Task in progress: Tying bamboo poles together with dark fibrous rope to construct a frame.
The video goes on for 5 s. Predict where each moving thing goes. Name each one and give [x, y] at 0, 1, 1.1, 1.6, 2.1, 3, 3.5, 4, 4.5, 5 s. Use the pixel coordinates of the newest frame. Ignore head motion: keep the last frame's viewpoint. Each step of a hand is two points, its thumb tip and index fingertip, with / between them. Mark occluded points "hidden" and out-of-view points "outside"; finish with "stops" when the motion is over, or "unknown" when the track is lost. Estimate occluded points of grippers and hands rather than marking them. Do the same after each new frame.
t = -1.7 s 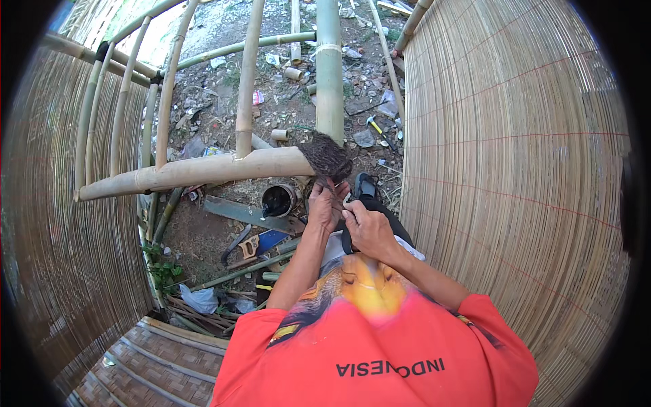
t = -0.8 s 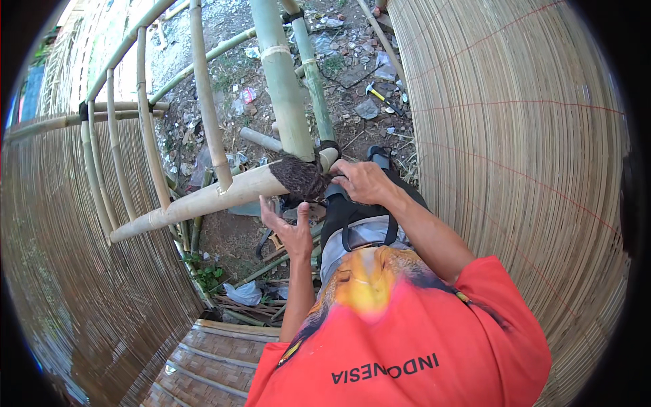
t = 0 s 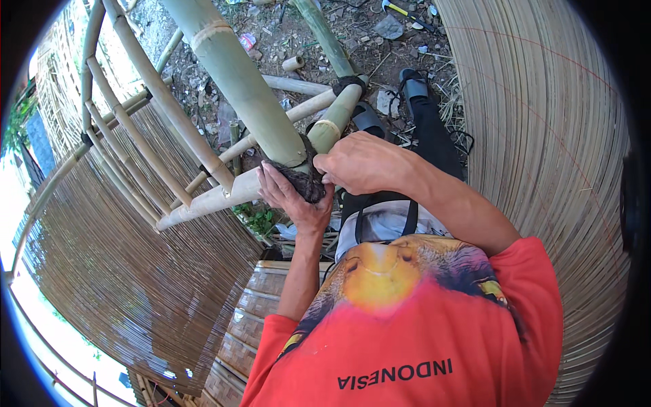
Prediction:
dark fibrous rope: [307, 181] [288, 171] [291, 171] [299, 165] [296, 169] [301, 161] [315, 130] [324, 131] [306, 154] [307, 150]
left hand: [329, 176]/[268, 165] [289, 203]/[245, 178] [258, 192]/[228, 175] [285, 155]/[278, 142] [285, 143]/[278, 135] [287, 135]/[278, 129] [288, 125]/[278, 124] [287, 133]/[282, 130] [273, 153]/[270, 152] [290, 128]/[275, 124]
right hand: [338, 180]/[336, 168] [276, 148]/[266, 137] [280, 147]/[269, 136] [281, 137]/[265, 124] [288, 161]/[263, 157] [342, 187]/[312, 186] [367, 109]/[359, 68] [366, 124]/[365, 100] [446, 121]/[454, 112] [429, 95]/[444, 93]

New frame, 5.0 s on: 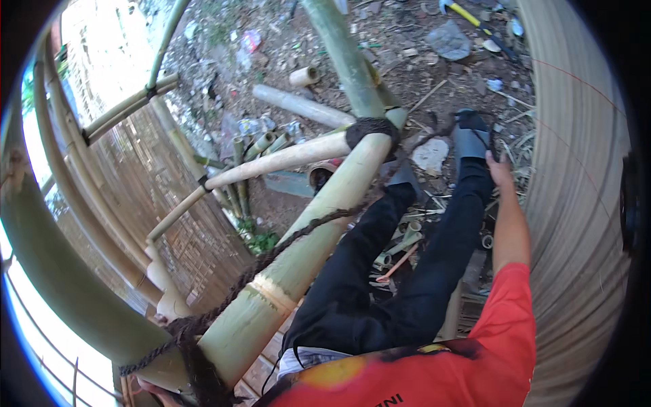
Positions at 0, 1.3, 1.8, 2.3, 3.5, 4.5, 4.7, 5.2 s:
dark fibrous rope: [275, 252] hidden [73, 275] [126, 262] [241, 334] [218, 375] [210, 376] [220, 375]
left hand: [190, 307]/[188, 261] [167, 356]/[183, 299] [173, 361]/[183, 306] [165, 367]/[180, 309] [170, 350]/[166, 301] [158, 342]/[171, 265] [153, 345]/[153, 285] [249, 390]/[259, 373]

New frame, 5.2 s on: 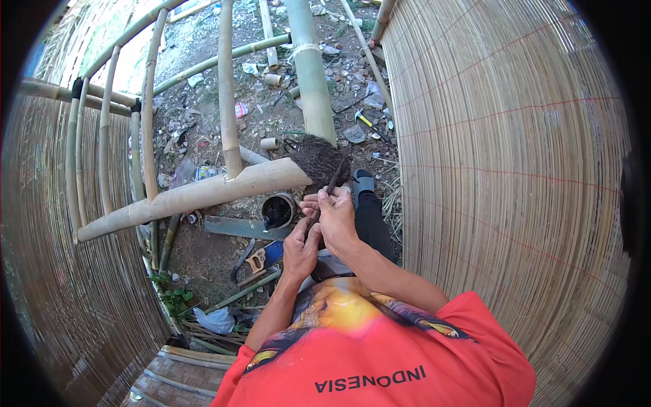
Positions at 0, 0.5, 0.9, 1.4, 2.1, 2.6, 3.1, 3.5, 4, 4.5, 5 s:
left hand: [315, 222]/[316, 216] [306, 202]/[310, 209] [314, 193]/[318, 194] [316, 192]/[311, 180] [310, 190]/[308, 184] [302, 194]/[302, 193] [305, 186]/[302, 181] [300, 187]/[293, 186] [315, 190]/[309, 180] [316, 185]/[308, 175] [300, 184]/[293, 178]
right hand: [321, 189]/[322, 188] [337, 175]/[360, 143] [323, 186]/[344, 147] [329, 194]/[341, 147] [337, 191]/[345, 144] [340, 186]/[335, 174] [342, 189]/[333, 172] [296, 143]/[298, 131] [277, 175]/[290, 175] [266, 139]/[286, 140] [276, 137]/[296, 108]

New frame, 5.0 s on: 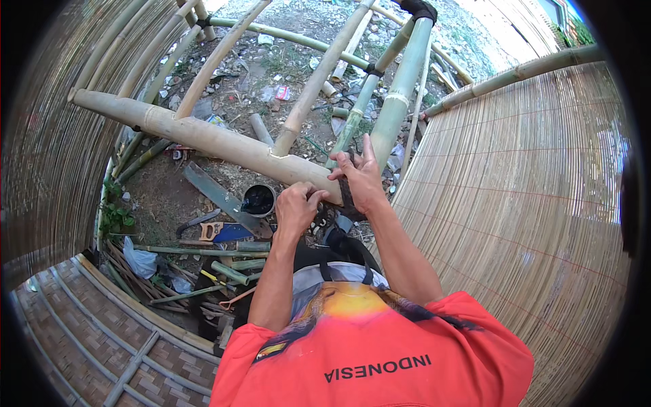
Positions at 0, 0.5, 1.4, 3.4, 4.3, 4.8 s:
dark fibrous rope: [344, 200] [347, 191] [347, 181] [349, 189] [347, 194] [345, 199]
left hand: [322, 198]/[318, 190] [335, 202]/[335, 201] [331, 206]/[330, 202] [325, 207]/[327, 202] [323, 207]/[326, 201] [323, 207]/[330, 195]
right hand: [340, 153]/[363, 139] [372, 173]/[377, 162] [344, 109]/[339, 118] [373, 206]/[389, 189] [389, 368]/[391, 371] [351, 235]/[380, 218]

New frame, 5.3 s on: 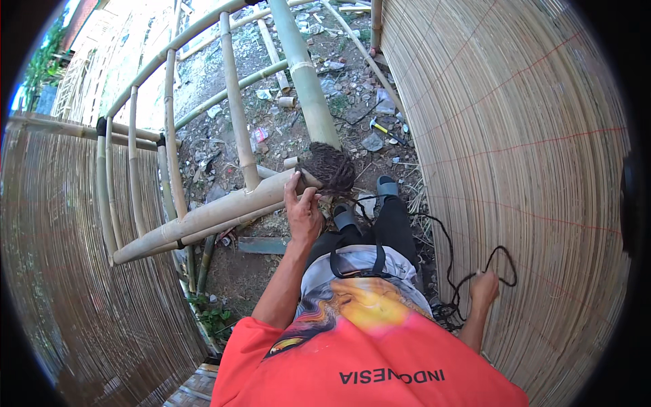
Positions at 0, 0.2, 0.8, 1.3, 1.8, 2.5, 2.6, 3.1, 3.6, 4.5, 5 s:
left hand: [315, 194]/[315, 189] [317, 194]/[317, 189] [303, 209]/[306, 188] [284, 183]/[276, 161] [304, 185]/[289, 167] [323, 197]/[294, 145] [326, 198]/[292, 147] [330, 194]/[299, 163] [345, 200]/[302, 163] [330, 199]/[325, 196] [330, 192]/[325, 193]
right hand: [476, 274]/[482, 271] [358, 206]/[364, 181] [365, 212]/[365, 211] [367, 217]/[369, 215] [366, 228]/[367, 229] [363, 183]/[365, 181] [362, 177]/[363, 176] [349, 159]/[347, 160] [336, 166]/[337, 162] [347, 160]/[339, 158] [351, 153]/[340, 154]

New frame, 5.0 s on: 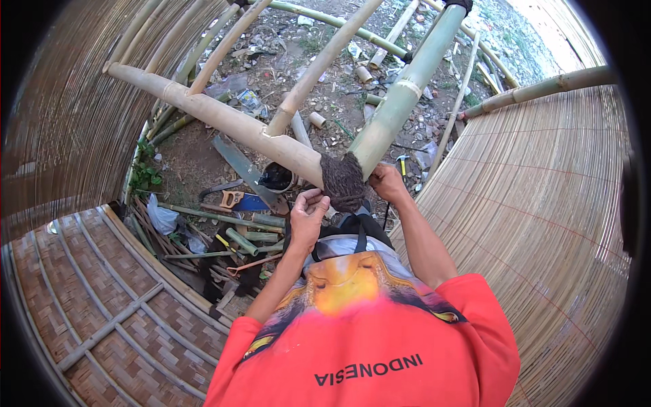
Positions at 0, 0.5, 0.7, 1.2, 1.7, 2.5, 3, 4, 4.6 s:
dark fibrous rope: [344, 181] [351, 181] [361, 181] [367, 187] [365, 192] [336, 184] [341, 185] [350, 191] [342, 187]
left hand: [326, 197]/[321, 191] [313, 199]/[312, 195] [319, 197]/[319, 193] [333, 194]/[339, 194] [345, 208]/[349, 213] [320, 199]/[321, 200] [321, 165]/[309, 150] [354, 181]/[337, 145] [351, 157]/[351, 149]
right hand: [369, 181]/[362, 172] [375, 179]/[368, 174] [384, 180]/[379, 176] [385, 239]/[388, 244] [363, 258]/[364, 265] [377, 215]/[375, 213] [374, 206]/[381, 208] [364, 172]/[367, 170] [359, 178]/[352, 157]

